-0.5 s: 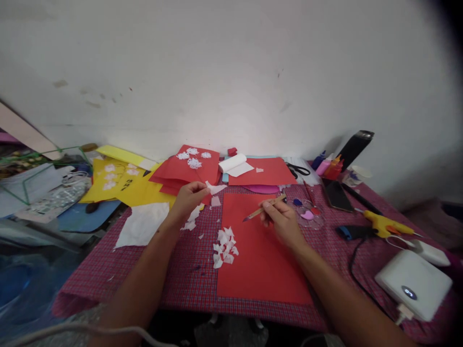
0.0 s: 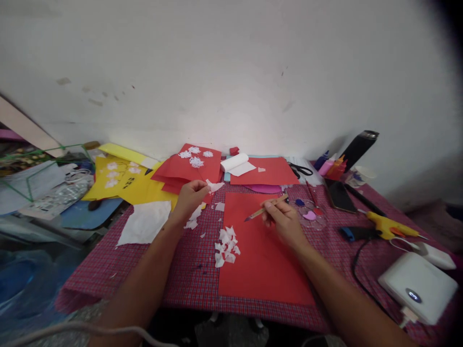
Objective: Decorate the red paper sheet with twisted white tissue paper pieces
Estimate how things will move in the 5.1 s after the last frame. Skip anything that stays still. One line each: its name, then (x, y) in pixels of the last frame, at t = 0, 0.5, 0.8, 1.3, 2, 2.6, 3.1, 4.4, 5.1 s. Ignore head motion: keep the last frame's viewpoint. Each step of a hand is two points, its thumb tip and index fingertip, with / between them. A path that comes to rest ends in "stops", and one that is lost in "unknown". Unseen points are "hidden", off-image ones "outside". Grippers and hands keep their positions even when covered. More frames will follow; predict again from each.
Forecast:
wooden pen-like stick: (264, 209) (264, 209) (263, 209) (254, 206) (260, 200) (260, 212) stops
white tissue strip: (215, 187) (215, 187) (217, 188) (222, 200) (230, 203) (239, 212) (227, 204) (217, 199) (217, 199)
left hand: (209, 188)/(208, 192) (210, 187)/(209, 191) (213, 189)/(211, 193) (217, 198)/(216, 200) (224, 204)/(224, 206) (230, 208)/(229, 211) (224, 201)/(223, 204) (226, 201)/(229, 192) (246, 227)/(248, 211)
right hand: (266, 204)/(262, 209) (266, 203)/(262, 208) (267, 204)/(262, 208) (262, 208)/(256, 205) (266, 205)/(258, 199) (252, 218)/(253, 219) stops

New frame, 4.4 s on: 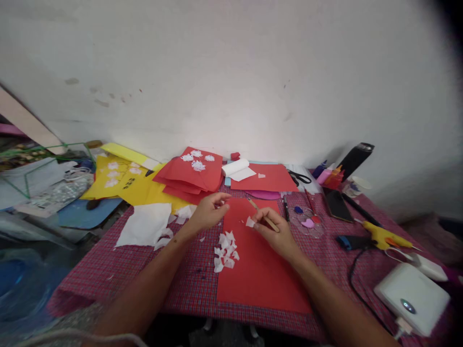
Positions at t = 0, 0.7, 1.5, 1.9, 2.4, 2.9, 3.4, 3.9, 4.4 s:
wooden pen-like stick: (263, 215) (260, 215) (257, 218) (255, 218) (255, 221) (266, 215) (263, 217) (265, 213) (264, 212)
small torn white tissue piece: (250, 222) (243, 223) (242, 224) (242, 224) (242, 225) (239, 221) (242, 223) (208, 193) (212, 196)
left hand: (228, 205)/(231, 196) (247, 232)/(249, 216) (247, 228)/(249, 222) (248, 230)/(251, 223) (250, 232)/(251, 223) (246, 227)/(248, 222) (249, 227)/(247, 227) (207, 193)/(208, 194) (216, 197)/(216, 196)
right hand: (255, 223)/(259, 222) (253, 225)/(256, 223) (251, 228)/(253, 228) (252, 232)/(253, 231) (255, 235)/(255, 235) (253, 220)/(260, 219) (251, 224)/(258, 223) (254, 221)/(259, 220) (261, 216)/(255, 213)

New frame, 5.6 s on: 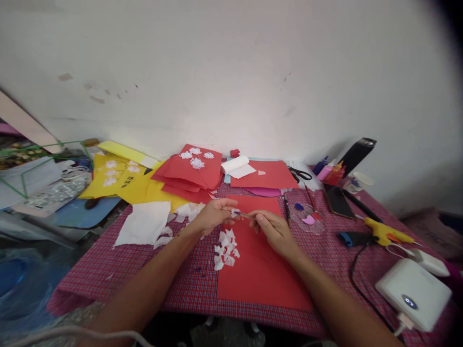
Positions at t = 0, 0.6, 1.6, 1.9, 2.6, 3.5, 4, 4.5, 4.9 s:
wooden pen-like stick: (250, 216) (255, 216) (261, 212) (260, 212) (261, 211) (260, 212) (263, 209) (263, 210) (261, 212)
small torn white tissue piece: (234, 213) (238, 215) (243, 220) (242, 220) (241, 218) (239, 219) hidden hidden hidden
left hand: (237, 215)/(237, 204) (240, 217)/(241, 207) (248, 221)/(248, 214) (246, 219)/(247, 212) (245, 217)/(244, 213) (244, 219)/(242, 216) (235, 219)/(236, 219) (207, 193)/(210, 191) (199, 200)/(200, 201)
right hand: (259, 217)/(249, 216) (262, 208)/(252, 214) (260, 209)/(260, 216) (263, 208)/(258, 213) (265, 206)/(260, 210) (263, 208)/(258, 212) (271, 203)/(267, 206) (269, 204)/(265, 208) (266, 206)/(263, 210)

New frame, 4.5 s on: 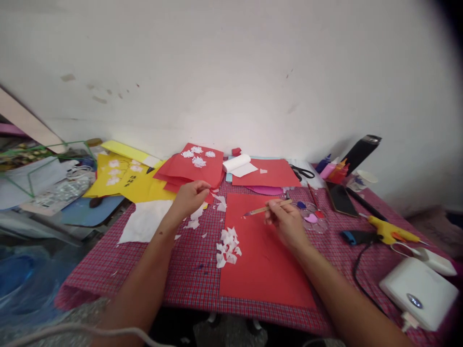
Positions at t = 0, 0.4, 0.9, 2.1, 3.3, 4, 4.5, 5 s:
wooden pen-like stick: (265, 208) (263, 211) (263, 211) (263, 212) (253, 209) (258, 207) (259, 210) (261, 213)
small white tissue scrap: hidden hidden (197, 208) (200, 210) (232, 209) (236, 208) (239, 214) (241, 219)
left hand: (209, 191)/(211, 189) (201, 198)/(202, 200) (194, 195)/(198, 197) (203, 198)/(200, 204) (231, 206)/(230, 210) (237, 212)/(233, 210) (242, 215)/(238, 214) (246, 220)/(241, 218)
right hand: (271, 202)/(267, 206) (268, 205)/(265, 209) (267, 205)/(264, 211) (267, 205)/(264, 213) (263, 211)/(258, 208) (268, 206)/(263, 205) (265, 207)/(261, 207) (265, 206)/(260, 208)

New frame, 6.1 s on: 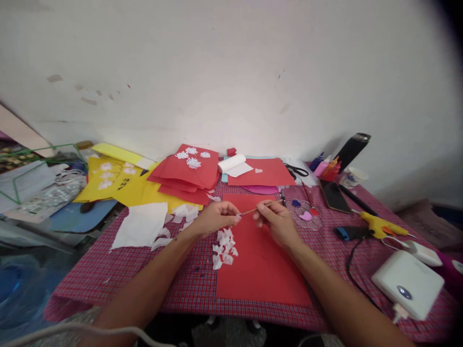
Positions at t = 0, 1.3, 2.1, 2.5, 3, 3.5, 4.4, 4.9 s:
wooden pen-like stick: (255, 209) (265, 206) (261, 208) (263, 207) (262, 208) (262, 209) (259, 207) (267, 207)
white tissue square: hidden (190, 212) (190, 212) (190, 212) (190, 212) (190, 212) (197, 210) (248, 212)
left hand: (241, 220)/(239, 216) (195, 193)/(197, 193) (185, 191)/(190, 191) (183, 197)/(189, 193) (176, 206)/(179, 208) (178, 208)/(180, 201) (194, 214)/(191, 216) (245, 214)/(241, 214)
right hand: (259, 206)/(259, 210) (269, 201)/(267, 205) (266, 203)/(265, 209) (268, 203)/(266, 208) (268, 203)/(266, 207) (267, 203)/(266, 208) (264, 205)/(260, 207) (255, 214)/(260, 210)

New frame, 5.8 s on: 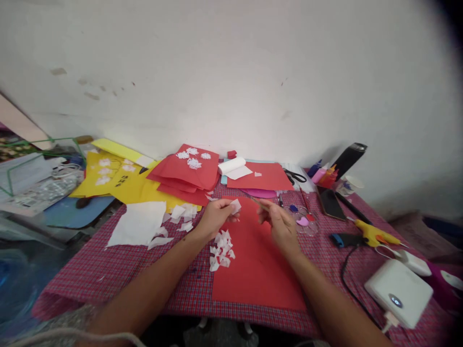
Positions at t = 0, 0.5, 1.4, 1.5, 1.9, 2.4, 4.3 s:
wooden pen-like stick: (260, 202) (250, 213) (256, 213) (257, 213) (259, 213) (258, 211) (262, 208)
white tissue square: (236, 206) (235, 204) (241, 214) (241, 214) (241, 216) (240, 216) hidden
left hand: (239, 206)/(238, 207) (238, 204)/(239, 207) (243, 216)/(249, 213) (244, 218)/(249, 214) (243, 218)/(248, 219) (240, 218)/(239, 224) (234, 212)/(235, 218)
right hand: (272, 209)/(260, 202) (261, 214)/(250, 213) (264, 205)/(256, 211) (264, 204)/(257, 211) (262, 206)/(255, 210) (260, 209)/(257, 212) (270, 203)/(264, 207)

